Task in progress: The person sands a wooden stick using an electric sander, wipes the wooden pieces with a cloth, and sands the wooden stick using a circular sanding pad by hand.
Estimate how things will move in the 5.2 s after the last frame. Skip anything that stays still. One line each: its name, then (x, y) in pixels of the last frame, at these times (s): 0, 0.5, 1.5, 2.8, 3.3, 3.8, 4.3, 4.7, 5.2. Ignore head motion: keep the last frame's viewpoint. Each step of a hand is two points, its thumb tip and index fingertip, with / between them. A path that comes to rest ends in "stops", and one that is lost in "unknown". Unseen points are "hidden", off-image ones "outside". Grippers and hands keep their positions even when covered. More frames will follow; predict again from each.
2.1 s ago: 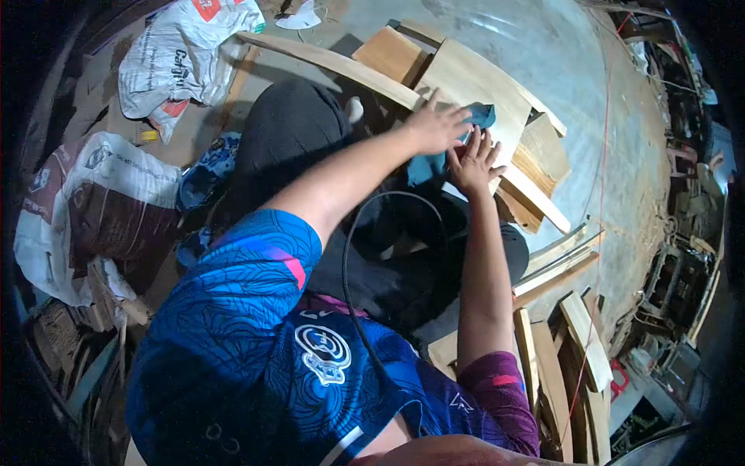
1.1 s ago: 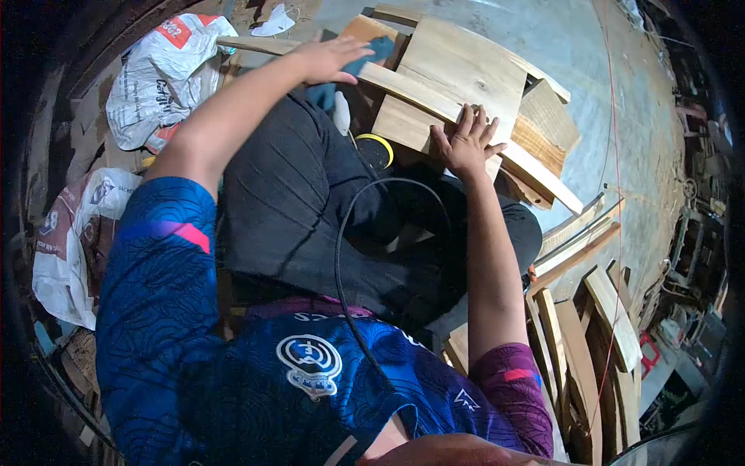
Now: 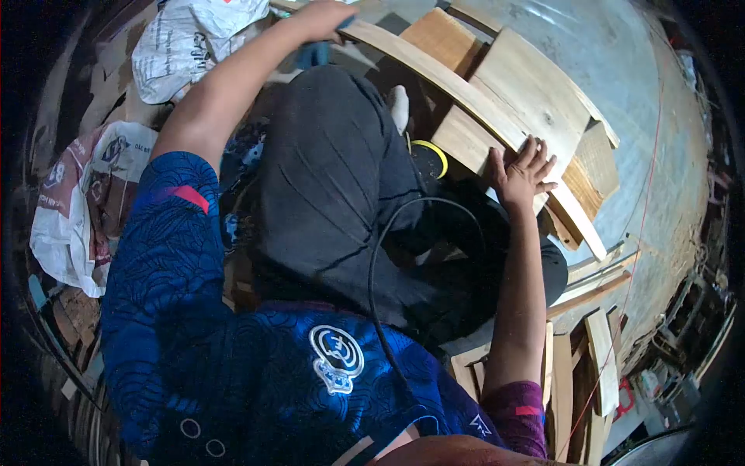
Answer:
teal cloth: (319, 44) (240, 34) (542, 194) (594, 238) (595, 233) (579, 210) (566, 183) (598, 235) (550, 188)
left hand: (340, 38)/(349, 18) (240, 30)/(250, 10) (500, 202)/(555, 171) (489, 151)/(512, 116) (485, 164)/(505, 112) stops
right hand: (491, 152)/(531, 137) (492, 153)/(531, 137) (528, 197)/(527, 191) (600, 240)/(608, 231) (604, 240)/(608, 233) (580, 218)/(585, 207) (561, 195)/(569, 186) (598, 242)/(604, 234) (548, 203)/(563, 185)

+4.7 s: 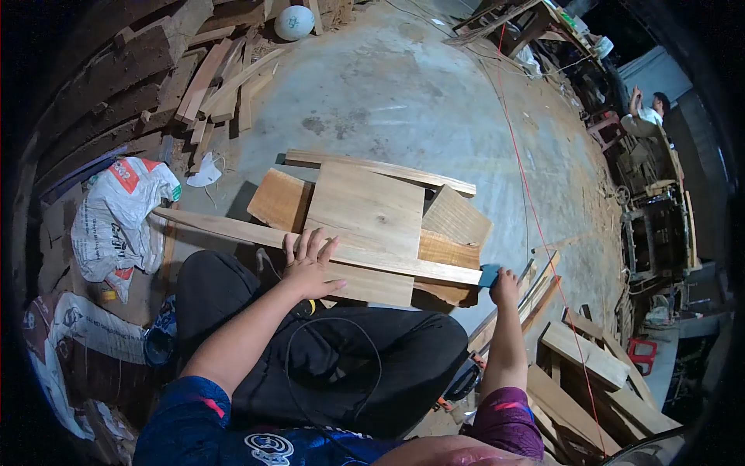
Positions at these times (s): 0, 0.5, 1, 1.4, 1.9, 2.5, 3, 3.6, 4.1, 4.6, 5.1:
teal cloth: (490, 276) (416, 271) (413, 272) (375, 241) (400, 261) (368, 265) (320, 222) (320, 220) (300, 242) (281, 244) (281, 246)
left hand: (342, 285)/(335, 236) (340, 286)/(334, 237) (339, 283)/(335, 238) (326, 280)/(327, 236) (323, 271)/(329, 230) (329, 251)/(316, 220) (312, 228)/(289, 215) (320, 234)/(301, 213) (347, 263)/(339, 237) (288, 258)/(284, 231) (298, 256)/(298, 227)
right hand: (493, 282)/(496, 272) (421, 283)/(427, 261) (424, 281)/(430, 253) (338, 253)/(360, 228) (375, 274)/(403, 242) (366, 272)/(382, 244) (295, 254)/(297, 227) (296, 262)/(299, 229) (361, 270)/(380, 237) stops

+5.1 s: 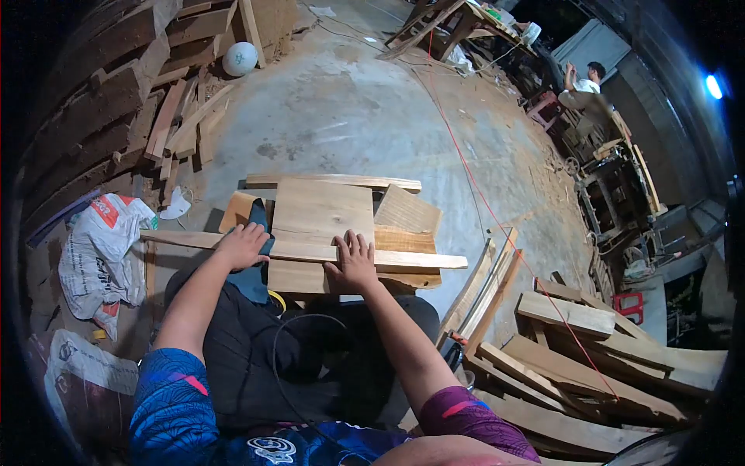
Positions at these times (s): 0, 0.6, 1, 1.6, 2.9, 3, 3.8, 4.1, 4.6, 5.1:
teal cloth: (253, 256) (263, 232) (262, 243) (234, 244) (141, 264) (144, 260) (152, 284) (296, 347) (451, 326) (439, 377)
left hand: (269, 262)/(265, 237) (310, 265)/(306, 238) (293, 262)/(285, 233) (261, 258)/(255, 228) (140, 272)/(122, 269) (147, 270)/(132, 272) (124, 277)/(119, 265) (297, 338)/(293, 305) (304, 297)/(293, 297) (275, 308)/(282, 290)
right hand: (327, 264)/(340, 235) (328, 264)/(339, 236) (329, 264)/(339, 236) (329, 263)/(337, 237) (329, 266)/(334, 238) (329, 265)/(334, 239) (276, 294)/(277, 250) (318, 339)/(317, 332) (516, 333)/(514, 330) (464, 373)/(465, 367)

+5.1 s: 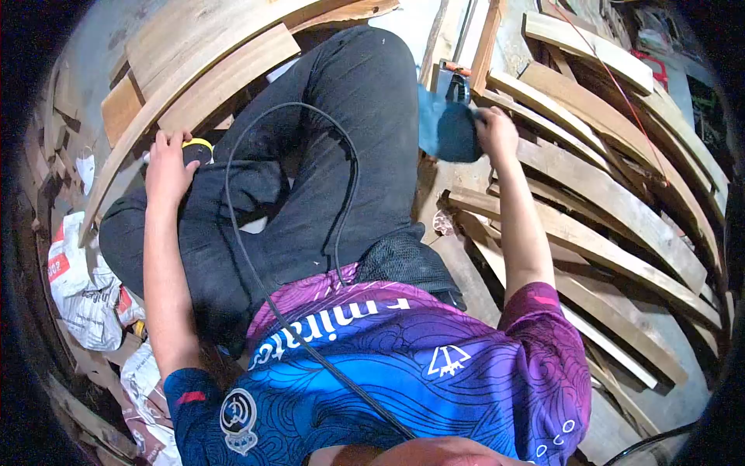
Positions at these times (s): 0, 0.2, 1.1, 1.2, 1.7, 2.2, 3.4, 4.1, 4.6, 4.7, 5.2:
teal cloth: (448, 126) (461, 93) (445, 67) stops
round yellow-rimmed sanding pad: (197, 151) (195, 152) (214, 135) (215, 131) (230, 130) (248, 23) outside outside (314, 1) outside outside
left hand: (191, 161)/(183, 137) (185, 155)/(177, 137) (198, 132)/(193, 129) (197, 127)/(194, 125) (199, 132)/(204, 114) (178, 120)/(161, 97) (177, 77)/(165, 83) (160, 74)/(143, 60) stops
right hand: (479, 116)/(479, 108) (501, 76)/(506, 74) (202, 371)/(140, 214) (217, 340)/(157, 171) (215, 97)/(217, 92) (227, 32)/(249, 14) outside outside outside outside outside

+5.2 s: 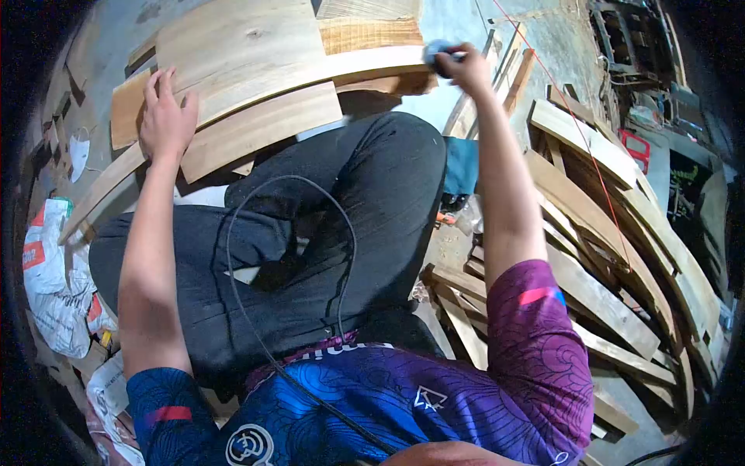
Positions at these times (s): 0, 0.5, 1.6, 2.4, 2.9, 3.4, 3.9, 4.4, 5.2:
round yellow-rimmed sanding pad: (441, 58) (445, 53) (442, 50) (273, 72) (385, 50) (196, 96) (145, 126) (190, 120) (126, 138)
left hand: (187, 90)/(171, 67) (186, 95)/(169, 69) (183, 98)/(164, 73) (182, 95)/(165, 75) (181, 85)/(167, 75) (182, 92)/(179, 76) (161, 119)/(158, 104) (201, 95)/(195, 97) (145, 108)/(142, 113)
right hand: (434, 56)/(449, 52) (439, 54)/(449, 50) (427, 44)/(447, 44) (267, 82)/(290, 55) (372, 46)/(398, 43) (196, 99)/(204, 69) (251, 109)/(249, 71) stops

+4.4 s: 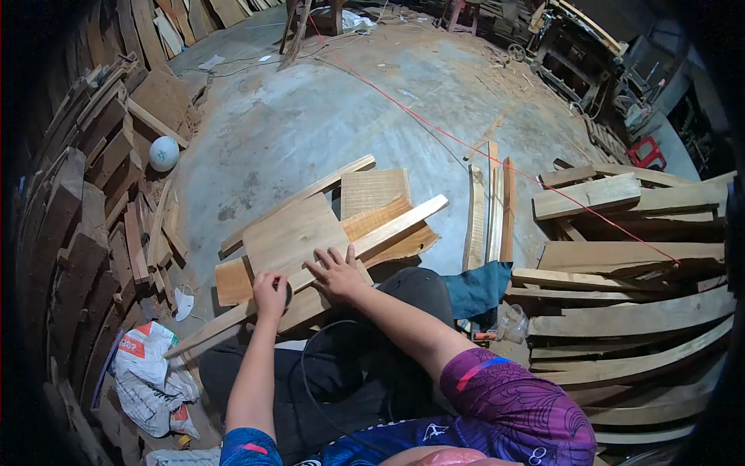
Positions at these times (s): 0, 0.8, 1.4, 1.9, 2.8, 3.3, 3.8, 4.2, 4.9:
round yellow-rimmed sanding pad: (277, 291) (233, 297) (257, 289) (204, 312) (196, 323) (195, 321) (180, 331) (260, 290) (186, 326)
left hand: (282, 277)/(278, 278) (246, 282)/(243, 285) (267, 276)/(264, 278) (215, 298)/(212, 300) (203, 311)/(199, 312) (204, 307)/(200, 311) (178, 315)/(178, 319) (270, 278)/(266, 280) (187, 313)/(184, 314)

